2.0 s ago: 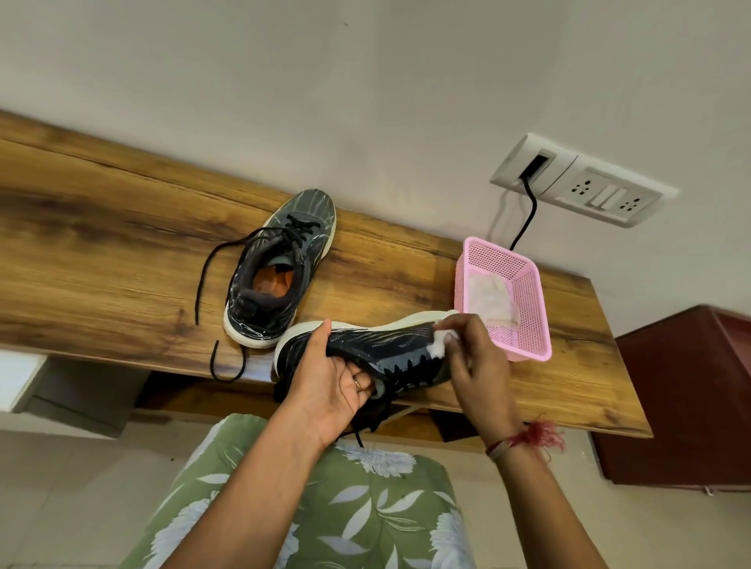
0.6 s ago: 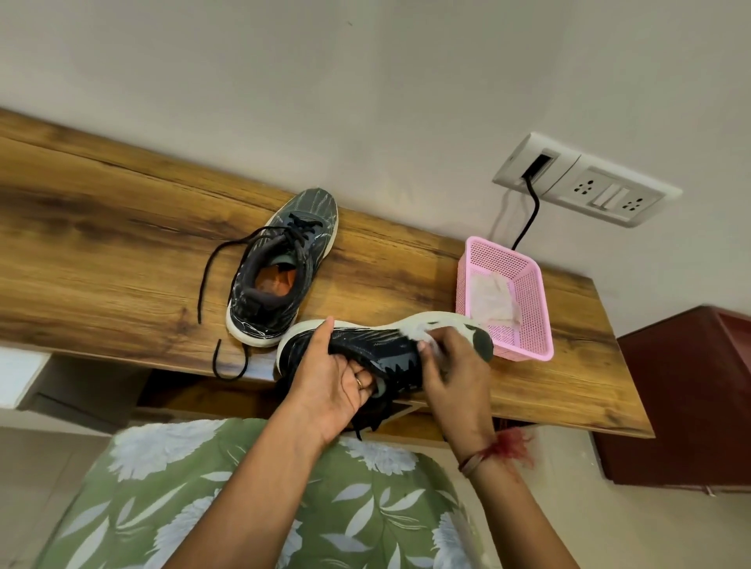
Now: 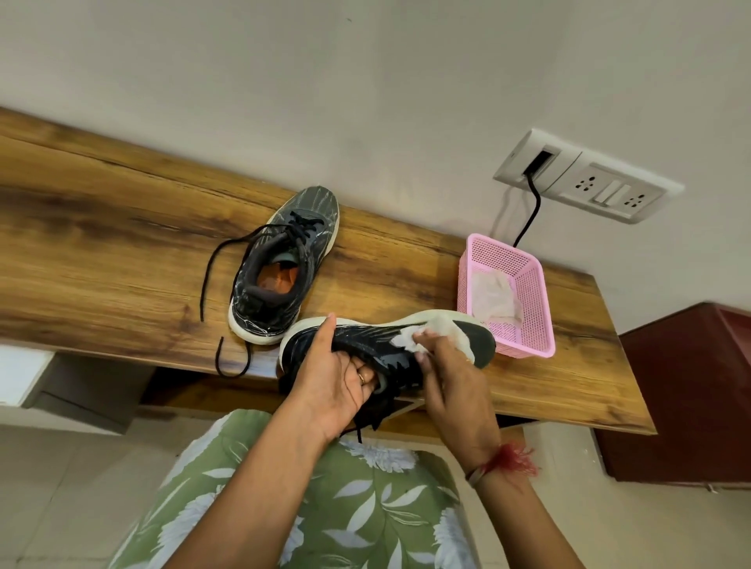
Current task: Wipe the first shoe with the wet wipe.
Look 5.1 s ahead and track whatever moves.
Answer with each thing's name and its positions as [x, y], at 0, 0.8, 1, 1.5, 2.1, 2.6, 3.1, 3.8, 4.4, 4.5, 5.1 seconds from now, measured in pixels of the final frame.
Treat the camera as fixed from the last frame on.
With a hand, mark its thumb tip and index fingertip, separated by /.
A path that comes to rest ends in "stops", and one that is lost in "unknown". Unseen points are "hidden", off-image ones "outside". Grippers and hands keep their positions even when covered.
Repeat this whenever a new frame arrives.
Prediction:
dark sneaker with white sole: [383, 354] [383, 355] [385, 353] [383, 358] [388, 358] [387, 363] [387, 361] [388, 355] [400, 360] [398, 361] [405, 352]
white wet wipe: [432, 337] [420, 338] [398, 348] [461, 349] [486, 333] [488, 339] [441, 350] [515, 351] [430, 352] [420, 352] [391, 345]
left hand: [336, 312]/[384, 336] [342, 313]/[391, 338] [341, 314]/[392, 338] [339, 317]/[380, 338] [316, 325]/[382, 343] [329, 338]/[363, 352] [303, 346]/[356, 340] [309, 337]/[352, 325] [336, 335]/[382, 330] [333, 335]/[380, 330] [330, 335]/[382, 331]
right hand: [422, 354]/[413, 338] [410, 354]/[401, 342] [387, 367]/[377, 349] [496, 335]/[479, 316] [470, 341]/[466, 331] [474, 349]/[470, 334] [421, 366]/[412, 351] [553, 343]/[547, 324] [425, 362]/[415, 346] [408, 367]/[397, 343] [378, 369]/[366, 338]

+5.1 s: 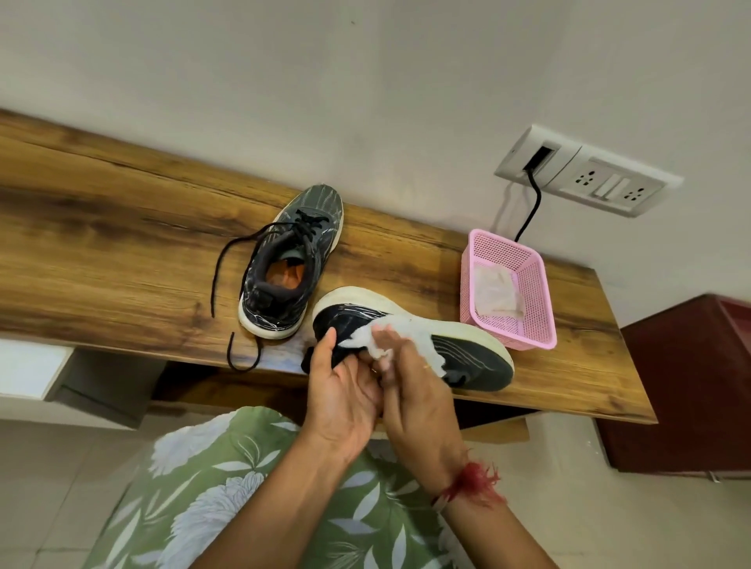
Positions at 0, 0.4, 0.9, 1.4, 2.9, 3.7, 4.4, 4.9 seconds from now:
dark sneaker with white sole: [411, 344] [415, 344] [423, 343] [410, 343] [430, 339] [435, 333] [423, 342] [430, 335]
white wet wipe: [397, 337] [395, 336] [388, 334] [458, 338] [411, 340] [413, 320] [500, 374] [412, 336]
left hand: [337, 328]/[388, 323] [342, 325]/[403, 334] [292, 321]/[398, 323] [332, 321]/[388, 316] [357, 328]/[412, 339] [387, 338]/[432, 341] [378, 336]/[420, 323] [364, 338]/[408, 339]
right hand: [385, 359]/[373, 330] [393, 357]/[381, 326] [390, 361]/[371, 341] [473, 352]/[461, 355] [405, 361]/[389, 328] [405, 338]/[392, 308] [535, 358]/[513, 363] [403, 350]/[397, 329]

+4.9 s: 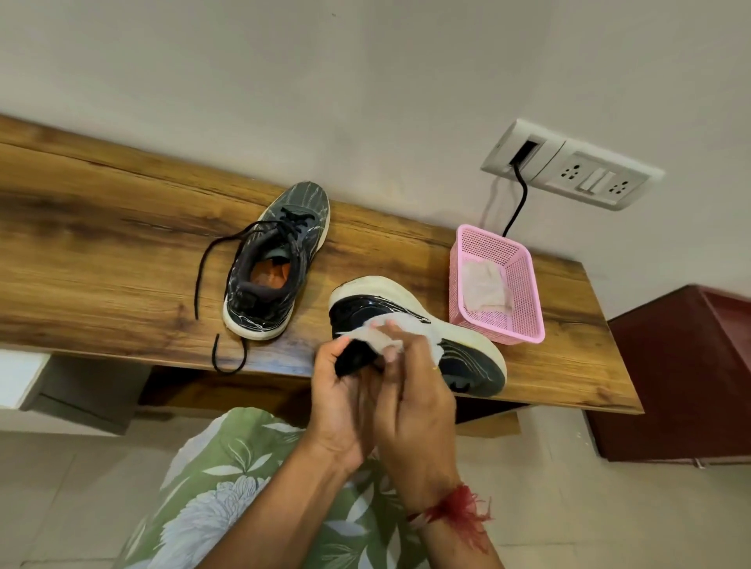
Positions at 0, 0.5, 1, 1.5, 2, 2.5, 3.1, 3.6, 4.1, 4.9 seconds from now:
dark sneaker with white sole: [417, 332] [396, 339] [403, 338] [396, 337] [406, 336] [411, 335] [383, 339] [390, 334] [388, 335] [427, 343]
white wet wipe: [397, 334] [462, 368] [431, 316] [442, 328] [391, 325] [386, 306] [455, 322] [413, 328] [429, 330] [371, 316]
left hand: [350, 337]/[394, 337] [341, 335]/[386, 317] [340, 332]/[387, 315] [337, 333]/[385, 317] [328, 331]/[376, 321] [339, 332]/[388, 321] [324, 329]/[366, 312] [324, 333]/[378, 319] [331, 331]/[383, 320] [340, 326]/[376, 316]
right hand: [388, 348]/[382, 328] [500, 356]/[480, 331] [443, 324]/[431, 327] [419, 327]/[410, 312] [371, 343]/[369, 316] [370, 326]/[361, 302] [498, 322]/[479, 299] [391, 337]/[378, 318] [406, 328]/[393, 315] [330, 329]/[313, 316]

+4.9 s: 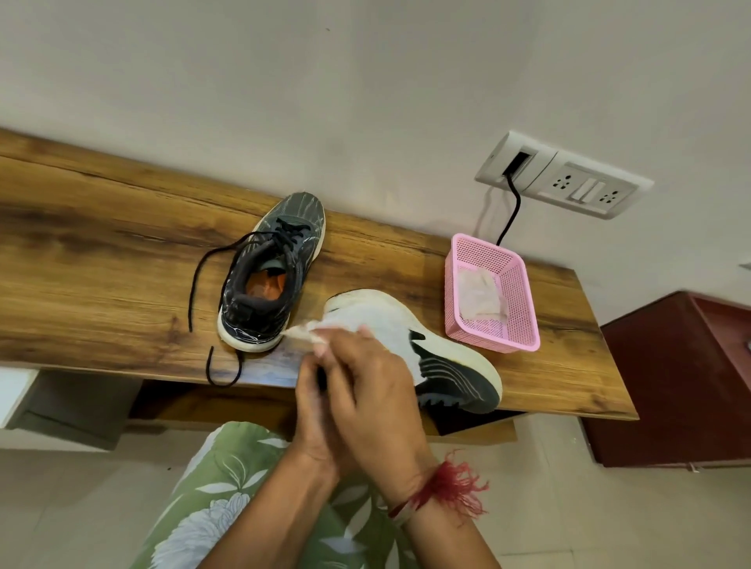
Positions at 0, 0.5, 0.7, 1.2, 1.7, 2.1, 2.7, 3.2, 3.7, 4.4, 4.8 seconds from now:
dark sneaker with white sole: [422, 354] [400, 358] [387, 352] [395, 350] [429, 357] [391, 353] [387, 355] [386, 357] [384, 356] [390, 353] [383, 348]
white wet wipe: [366, 328] [528, 372] [458, 364] [400, 332] [364, 367] [529, 406] [531, 356] [511, 336] [474, 346] [467, 344] [425, 338]
left hand: [335, 338]/[371, 327] [320, 342]/[367, 323] [322, 341]/[372, 322] [325, 345]/[377, 335] [312, 344]/[361, 334] [303, 338]/[349, 318] [285, 325]/[343, 322] [300, 338]/[346, 329] [307, 340]/[345, 325] [322, 339]/[361, 321] [321, 340]/[369, 327]
right hand: [325, 343]/[307, 330] [567, 356]/[534, 327] [480, 341]/[472, 322] [375, 351]/[370, 317] [395, 344]/[375, 315] [582, 399]/[542, 359] [552, 344]/[549, 332] [521, 339]/[513, 328] [463, 356]/[483, 334] [439, 352]/[451, 325] [399, 338]/[407, 313]

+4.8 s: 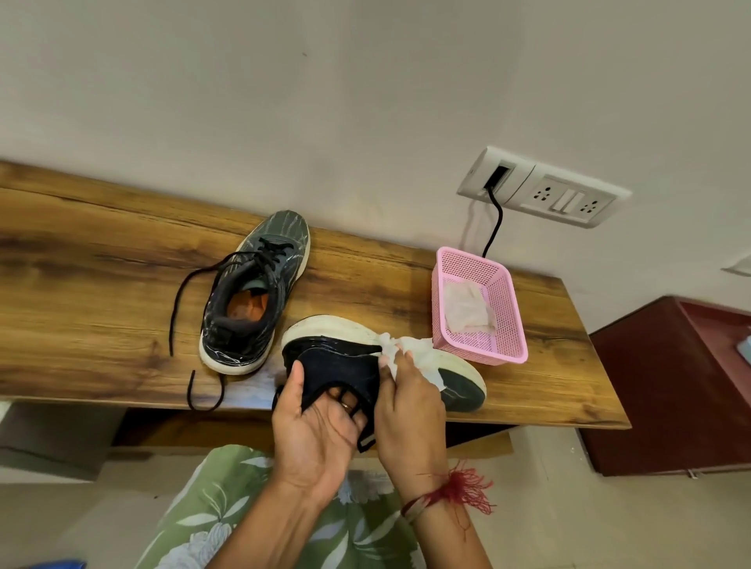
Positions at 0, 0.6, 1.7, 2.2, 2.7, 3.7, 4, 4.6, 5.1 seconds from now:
dark sneaker with white sole: [368, 367] [384, 376] [361, 361] [364, 366] [368, 370] [369, 353] [375, 351] [373, 339] [374, 341]
white wet wipe: [411, 355] [265, 336] [395, 344] [315, 314] [485, 335] [472, 368] [476, 357] [545, 257] [423, 236]
left hand: [304, 361]/[354, 346] [332, 369]/[335, 345] [302, 357]/[351, 348] unknown
right hand: [384, 357]/[392, 330] [263, 339]/[260, 352] [362, 343]/[372, 321] [274, 337]/[277, 315] [513, 331]/[482, 302] [494, 363]/[476, 351] [497, 353]/[482, 339] [580, 249]/[543, 237] [431, 235]/[448, 267]

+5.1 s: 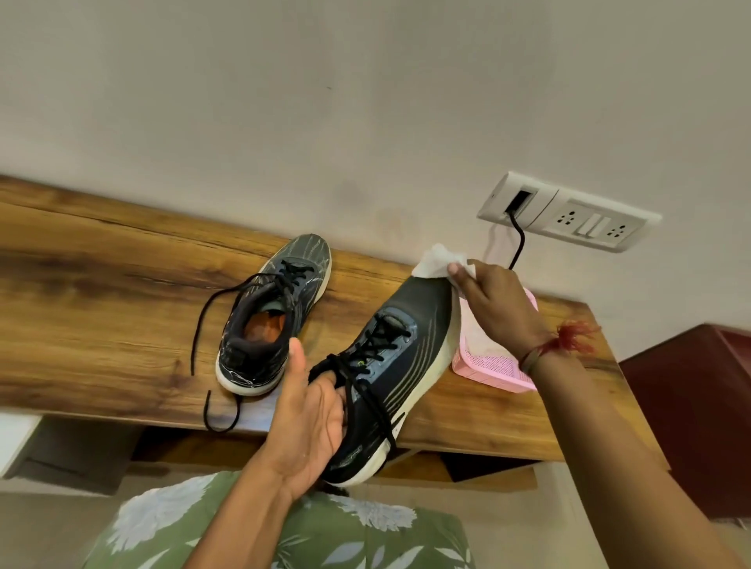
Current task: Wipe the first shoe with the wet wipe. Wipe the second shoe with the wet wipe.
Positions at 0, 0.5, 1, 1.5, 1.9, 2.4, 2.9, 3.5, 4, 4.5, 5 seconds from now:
dark sneaker with white sole: [391, 370] [383, 380] [375, 383] [356, 357] [356, 361] [351, 359] [361, 360] [388, 350] [394, 338] [400, 337] [401, 337]
white wet wipe: [442, 263] [414, 291] [402, 339] [385, 407] [388, 456] [400, 394] [373, 478] [441, 470] [437, 461] [431, 451] [414, 454]
left hand: [298, 336]/[373, 358] [274, 342]/[374, 355] [271, 351]/[366, 355] [251, 345]/[327, 343] [258, 344]/[331, 341] [282, 347]/[337, 333] [290, 349]/[338, 333] [362, 314]/[399, 315] [389, 296]/[410, 326] [419, 276]/[409, 309] [285, 273]/[276, 294]
right hand: [451, 262]/[468, 294] [414, 316]/[412, 290] [398, 369]/[398, 333] [383, 451]/[379, 406] [381, 481]/[365, 481] [396, 422]/[379, 410] [359, 494]/[350, 477] [476, 480]/[447, 440] [491, 473]/[468, 438] [469, 446]/[444, 414] [460, 465]/[436, 426]

